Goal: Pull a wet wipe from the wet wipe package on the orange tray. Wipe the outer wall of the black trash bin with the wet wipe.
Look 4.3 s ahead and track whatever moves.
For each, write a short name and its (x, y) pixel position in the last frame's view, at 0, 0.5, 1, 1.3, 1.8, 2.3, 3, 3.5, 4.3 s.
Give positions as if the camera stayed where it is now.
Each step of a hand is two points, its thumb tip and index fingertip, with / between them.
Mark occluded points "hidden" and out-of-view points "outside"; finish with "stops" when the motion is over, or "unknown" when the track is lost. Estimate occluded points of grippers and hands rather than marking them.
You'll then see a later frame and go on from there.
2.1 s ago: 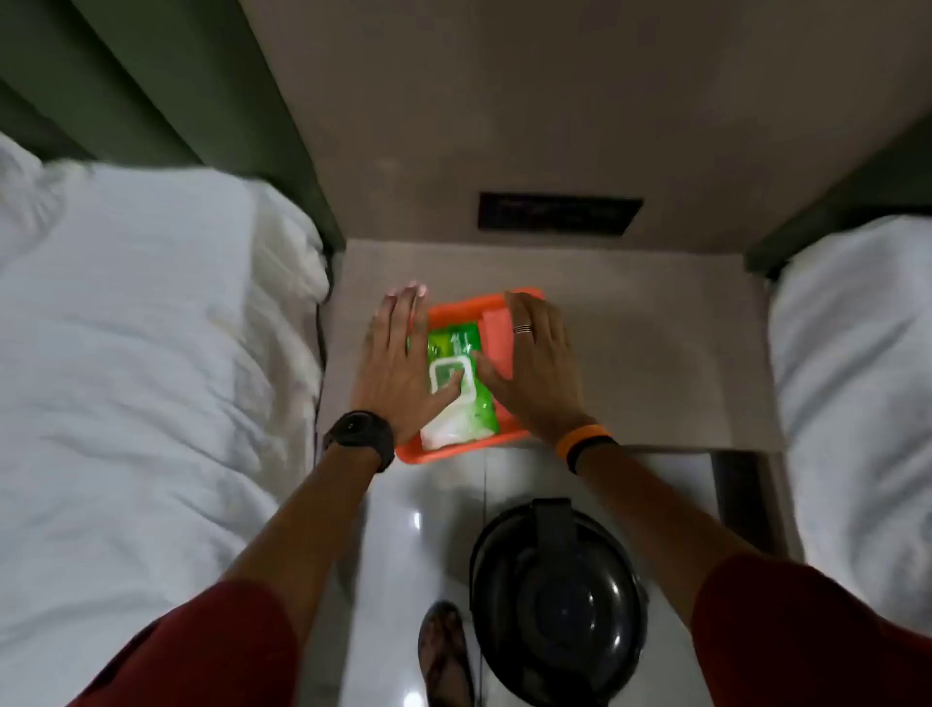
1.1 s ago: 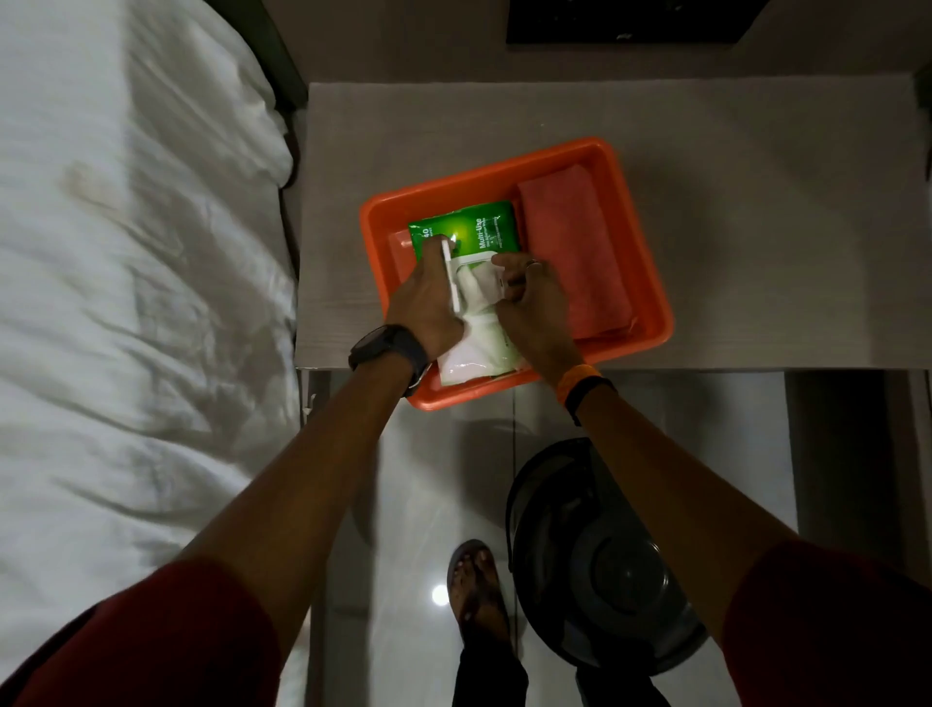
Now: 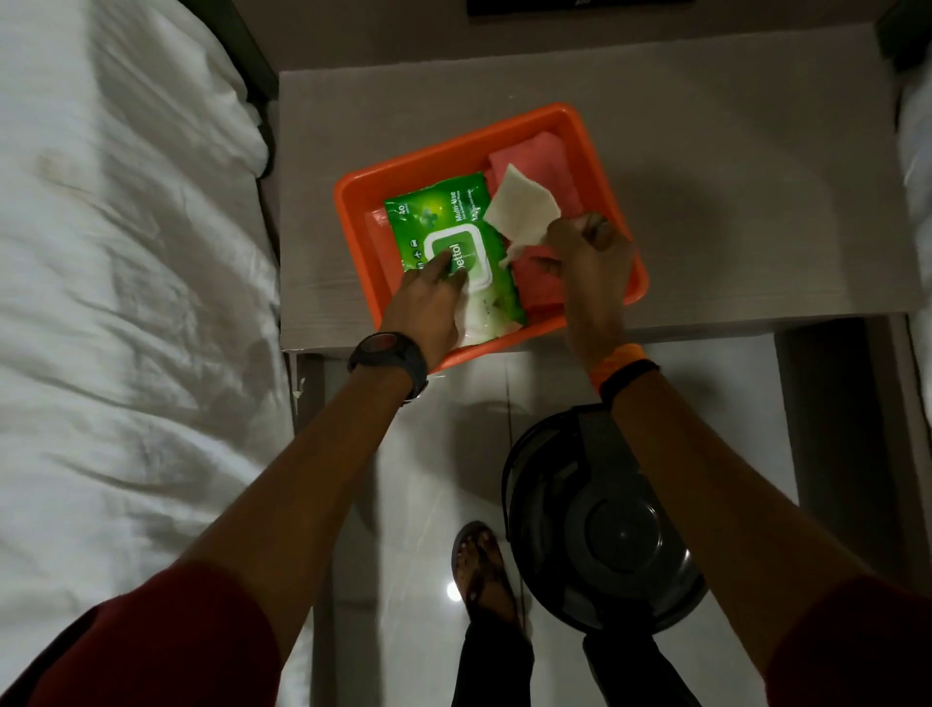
green wet wipe package: (456, 259) (460, 261) (476, 291) stops
white wet wipe: (521, 208) (653, 368) (803, 507) (789, 516) (667, 526) (629, 523) (654, 437) (672, 485) (642, 514)
black pedal trash bin: (606, 520) (606, 520) (606, 520) (594, 522) (592, 526) (583, 513) (581, 502) (583, 536) (590, 534)
left hand: (437, 309)/(456, 265) (459, 314)/(456, 287) (729, 522)/(741, 479) (703, 577)/(711, 521) (638, 563)/(650, 553) (595, 559)/(599, 557) (594, 567)/(607, 567) (599, 575)/(612, 571) (576, 522)/(587, 519)
right hand: (551, 236)/(551, 243) (686, 403)/(670, 384) (828, 532)/(824, 534) (794, 538)/(787, 538) (669, 548)/(656, 524) (616, 564)/(596, 538) (652, 448)/(646, 424) (674, 506)/(672, 474) (647, 541)/(633, 501)

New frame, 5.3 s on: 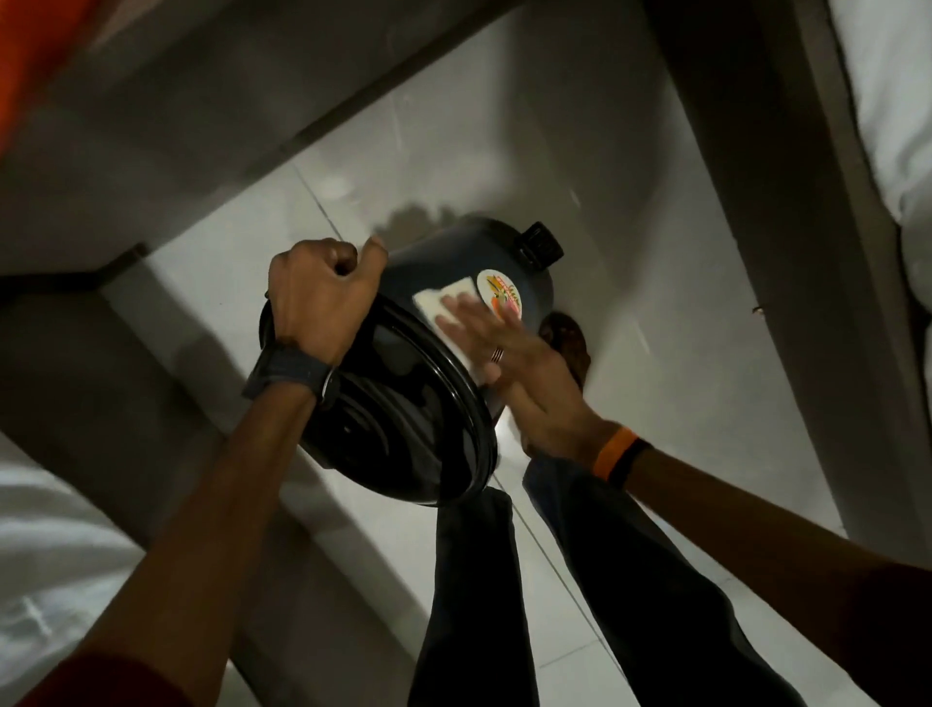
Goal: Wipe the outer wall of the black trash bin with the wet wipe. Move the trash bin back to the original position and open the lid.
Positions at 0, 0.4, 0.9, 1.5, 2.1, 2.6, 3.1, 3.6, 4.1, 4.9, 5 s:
white wet wipe: (449, 313) (444, 291) (444, 328) (488, 239) (529, 275) (536, 275) (544, 275) (553, 275) (586, 358) (575, 401) (595, 403)
black pedal trash bin: (415, 354) (415, 338) (411, 310) (395, 308) (393, 310) (397, 350) (376, 371) (384, 365) (329, 370) (353, 359) (346, 361)
left hand: (373, 231)/(337, 295) (323, 185)/(322, 248) (410, 212)/(385, 264) (393, 186)/(370, 237) (492, 273)/(456, 289) (498, 344)/(455, 265) (397, 253)/(356, 220) (434, 212)/(416, 193) (334, 141)/(341, 144) (343, 318)/(288, 286) (322, 315)/(272, 286)
right hand: (479, 350)/(444, 310) (467, 328)/(438, 284) (455, 390)/(434, 334) (495, 272)/(494, 238) (530, 281)/(520, 286) (548, 368)/(544, 364) (547, 343)/(532, 319) (549, 328)/(543, 305) (592, 376)/(595, 352) (598, 411)/(594, 384) (613, 404)/(614, 384)

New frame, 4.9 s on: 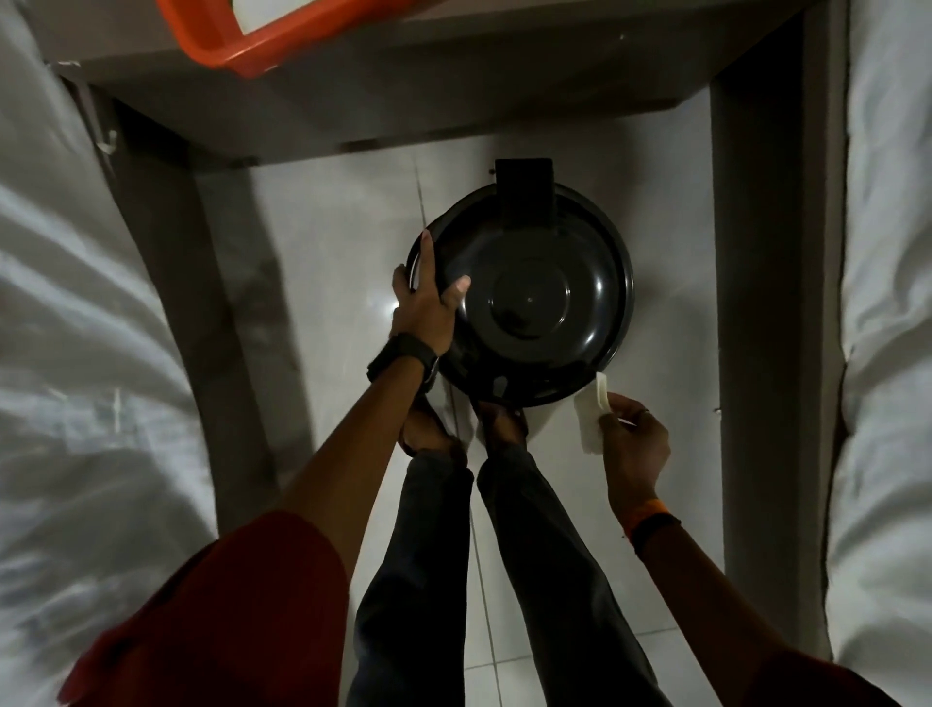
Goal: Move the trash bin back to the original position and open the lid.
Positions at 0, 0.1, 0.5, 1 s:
white wet wipe: (594, 408) (609, 414) (564, 363) (511, 305)
black pedal trash bin: (520, 292) (525, 288) (573, 284) (573, 284)
left hand: (462, 274)/(424, 236) (450, 266)/(414, 230) (372, 124)/(374, 111) (389, 51)/(398, 31)
right hand: (611, 419)/(612, 401) (625, 418)/(627, 405) (631, 400)/(629, 395) (528, 306)/(522, 306)

